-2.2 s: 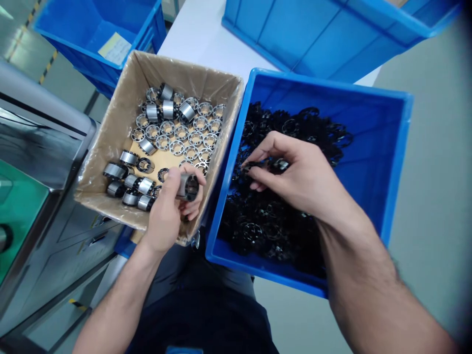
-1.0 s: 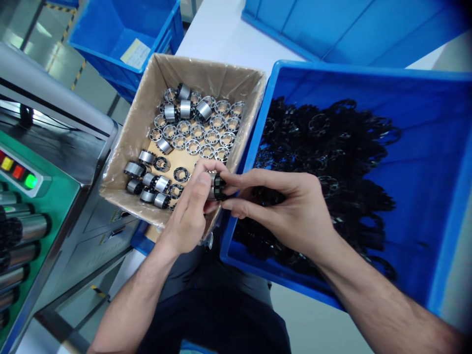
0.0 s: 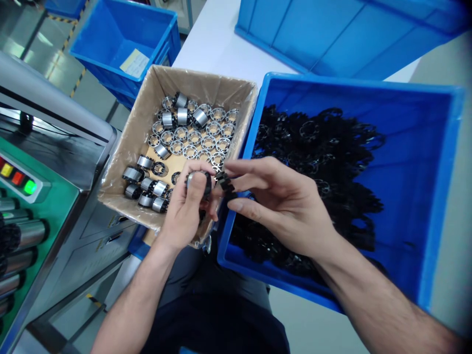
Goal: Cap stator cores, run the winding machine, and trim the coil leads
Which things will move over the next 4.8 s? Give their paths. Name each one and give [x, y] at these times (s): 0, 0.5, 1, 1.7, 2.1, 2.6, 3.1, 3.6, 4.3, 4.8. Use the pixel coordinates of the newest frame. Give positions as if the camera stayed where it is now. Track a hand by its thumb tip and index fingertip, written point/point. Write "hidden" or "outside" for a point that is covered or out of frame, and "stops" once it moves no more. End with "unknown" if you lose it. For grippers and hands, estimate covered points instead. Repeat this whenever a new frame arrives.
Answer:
silver stator core: [199, 184] [212, 188] [207, 190] [187, 197] [187, 197] hidden hidden hidden hidden hidden
silver stator core: hidden hidden hidden hidden [201, 157] [210, 176] [202, 188] [193, 197] [210, 196] [188, 193]
silver stator core: hidden hidden hidden hidden [192, 176] [202, 201] [200, 211] hidden hidden hidden
black plastic end caps: hidden hidden hidden [309, 144] [302, 147] [317, 137] [249, 181] [239, 191] [235, 208] [266, 200]
left hand: [205, 166]/[215, 174] [206, 172]/[222, 175] [218, 189]/[219, 176] [189, 177]/[196, 173] [195, 172]/[197, 164] [211, 166]/[213, 177] [201, 165]/[212, 187] [228, 201]/[210, 188] [208, 179]/[221, 173] [183, 167]/[206, 185]
right hand: [222, 205]/[218, 175] [213, 209]/[216, 176] [225, 197]/[226, 167] [291, 152]/[299, 138] [291, 156]/[295, 146] [301, 142]/[296, 132] [240, 176]/[237, 170] [230, 189]/[226, 183] [210, 224]/[224, 194] [232, 200]/[240, 171]

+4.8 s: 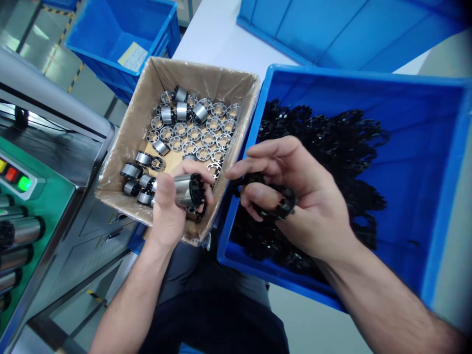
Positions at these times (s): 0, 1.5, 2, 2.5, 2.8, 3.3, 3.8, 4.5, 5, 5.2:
silver stator core: [187, 190] [210, 191] [193, 191] hidden hidden hidden hidden hidden hidden hidden
silver stator core: hidden hidden hidden [188, 202] [197, 177] [204, 188] [204, 192] [191, 191] [211, 191] [213, 192]
black plastic end caps: [269, 197] [248, 199] [272, 193] [251, 193] [242, 191] [242, 207] [242, 208] [236, 185] [224, 187] [221, 192]
left hand: [181, 162]/[206, 181] [229, 192]/[232, 172] [188, 190]/[173, 160] [215, 194]/[204, 175] [201, 161]/[204, 162] [197, 164]/[212, 176] [194, 171]/[216, 176] [186, 159]/[205, 170] [203, 176]/[220, 181] [206, 178]/[224, 182]
right hand: [233, 197]/[241, 166] [227, 190]/[218, 189] [246, 171]/[249, 149] [222, 209]/[237, 184] [218, 206]/[229, 175] [207, 208]/[209, 179] [206, 214]/[208, 191] [224, 189]/[237, 174] [225, 186]/[221, 179] [222, 187]/[221, 193]

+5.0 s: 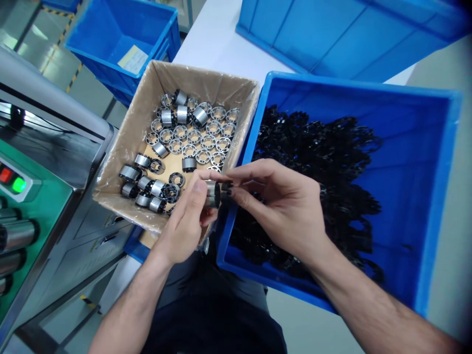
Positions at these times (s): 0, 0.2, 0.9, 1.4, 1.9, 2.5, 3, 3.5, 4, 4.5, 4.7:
silver stator core: [212, 194] [214, 195] [183, 191] hidden hidden hidden hidden hidden hidden hidden hidden
silver stator core: hidden hidden hidden hidden hidden [209, 179] [206, 195] [194, 194] [205, 188] [212, 192] [215, 192]
silver stator core: hidden hidden hidden hidden hidden [201, 203] [202, 206] [203, 209] [204, 213] hidden hidden
black plastic end caps: [226, 191] [222, 195] [194, 189] hidden hidden hidden hidden hidden hidden hidden hidden
black plastic end caps: hidden hidden hidden hidden [258, 197] [276, 174] [269, 183] [257, 193] [259, 195] [252, 201] [255, 198]
left hand: [204, 179]/[220, 184] [208, 181]/[225, 185] [202, 189]/[199, 175] [206, 184]/[209, 178] [199, 179]/[203, 174] [216, 167]/[215, 180] [252, 203]/[220, 193] [255, 196]/[206, 191] [197, 164]/[216, 177] [198, 171]/[226, 168] [206, 171]/[232, 168]
right hand: [226, 189]/[222, 183] [223, 191]/[223, 196] [246, 172]/[232, 154] [248, 192]/[241, 177] [259, 211]/[254, 194] [265, 186]/[266, 172] [242, 196]/[248, 180] [221, 214]/[233, 187] [216, 222]/[228, 187] [214, 220]/[224, 189] [215, 216]/[222, 187]

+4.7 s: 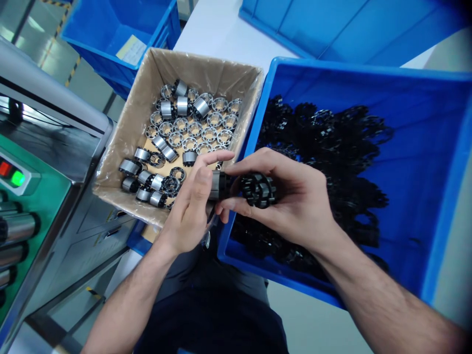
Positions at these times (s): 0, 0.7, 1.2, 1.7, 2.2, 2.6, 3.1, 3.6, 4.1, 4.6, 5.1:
silver stator core: [215, 185] [214, 205] [200, 190] [205, 177] [210, 183] [199, 179] hidden hidden hidden hidden hidden
silver stator core: hidden hidden hidden [202, 205] [206, 209] [204, 188] [201, 167] [207, 180] [209, 182] [213, 184] [196, 171]
black plastic end caps: [257, 190] [260, 194] [268, 184] [261, 181] [256, 190] [275, 158] [254, 176] [248, 187] [245, 187] [247, 187] [253, 174]
left hand: [205, 162]/[232, 160] [235, 197]/[238, 179] [220, 187]/[227, 177] [196, 158]/[217, 170] [212, 170]/[226, 161] [205, 182]/[202, 161] [199, 143]/[213, 162] [202, 161]/[220, 166] [201, 161]/[221, 166] [207, 162]/[230, 168] [192, 148]/[201, 143]
right hand: [215, 209]/[223, 178] [234, 197]/[224, 186] [232, 200]/[238, 188] [221, 198]/[228, 169] [213, 207]/[215, 181] [258, 156]/[256, 116] [230, 193]/[230, 156] [221, 200]/[214, 174] [215, 200]/[213, 177] [221, 199]/[220, 179] [222, 194]/[235, 161]

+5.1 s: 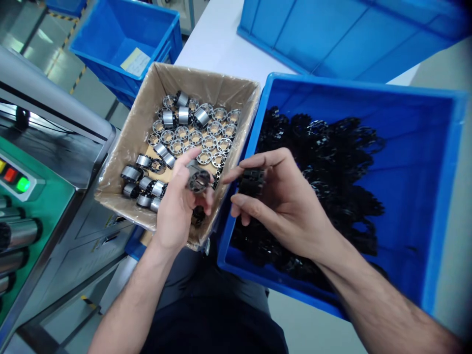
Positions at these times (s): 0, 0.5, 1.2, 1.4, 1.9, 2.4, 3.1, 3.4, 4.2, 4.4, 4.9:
silver stator core: [198, 179] [214, 190] [213, 193] [208, 188] [191, 197] hidden hidden hidden hidden hidden hidden
silver stator core: hidden hidden hidden hidden hidden hidden [205, 182] [207, 186] [211, 192] [211, 197] [195, 193]
black plastic end caps: [252, 183] [238, 194] [241, 196] [253, 186] [281, 152] [273, 182] [249, 187] [242, 191] [256, 202] [255, 205] [251, 183]
left hand: [194, 158]/[203, 152] [206, 172]/[225, 170] [237, 185]/[241, 172] [224, 174]/[223, 181] [208, 194]/[204, 179] [214, 153]/[220, 155] [205, 155]/[212, 166] [199, 168]/[220, 174] [200, 170]/[231, 176] [198, 173]/[229, 191] [224, 178]/[215, 185]
right hand: [223, 202]/[235, 170] [213, 216]/[224, 189] [214, 221]/[225, 191] [225, 204]/[233, 175] [268, 166]/[269, 131] [239, 204]/[260, 163] [222, 201]/[229, 170] [215, 206]/[224, 177] [215, 208]/[221, 201] [214, 212]/[218, 204] [247, 188]/[245, 172]

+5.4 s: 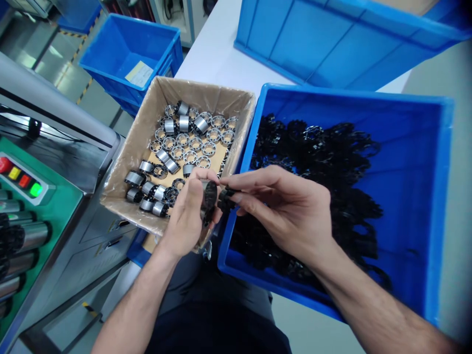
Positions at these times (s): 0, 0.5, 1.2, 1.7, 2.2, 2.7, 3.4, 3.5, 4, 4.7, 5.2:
silver stator core: [206, 195] [220, 201] [204, 198] [204, 197] [204, 197] [204, 197] hidden hidden hidden hidden hidden
silver stator core: hidden hidden hidden hidden hidden [161, 185] [197, 199] [200, 199] [191, 208] [199, 193] [202, 198]
black plastic end caps: hidden hidden hidden hidden [328, 148] [338, 154] [229, 199] [231, 200] [256, 183] [221, 196] [219, 201]
left hand: [201, 172]/[218, 186] [211, 183]/[230, 179] [208, 202]/[201, 187] [204, 195]/[196, 178] [204, 196]/[198, 180] [180, 184]/[173, 171] [183, 176]/[211, 179] [186, 178]/[214, 181] [181, 176]/[201, 190] [189, 177]/[212, 181] [195, 181]/[216, 185]
right hand: [226, 196]/[226, 188] [228, 195]/[221, 205] [309, 132]/[313, 110] [303, 146]/[317, 131] [304, 154]/[320, 143] [310, 149]/[326, 151] [206, 192]/[198, 193] [210, 192]/[201, 194] [230, 178]/[223, 169] [200, 214]/[206, 187] [203, 215]/[193, 185]

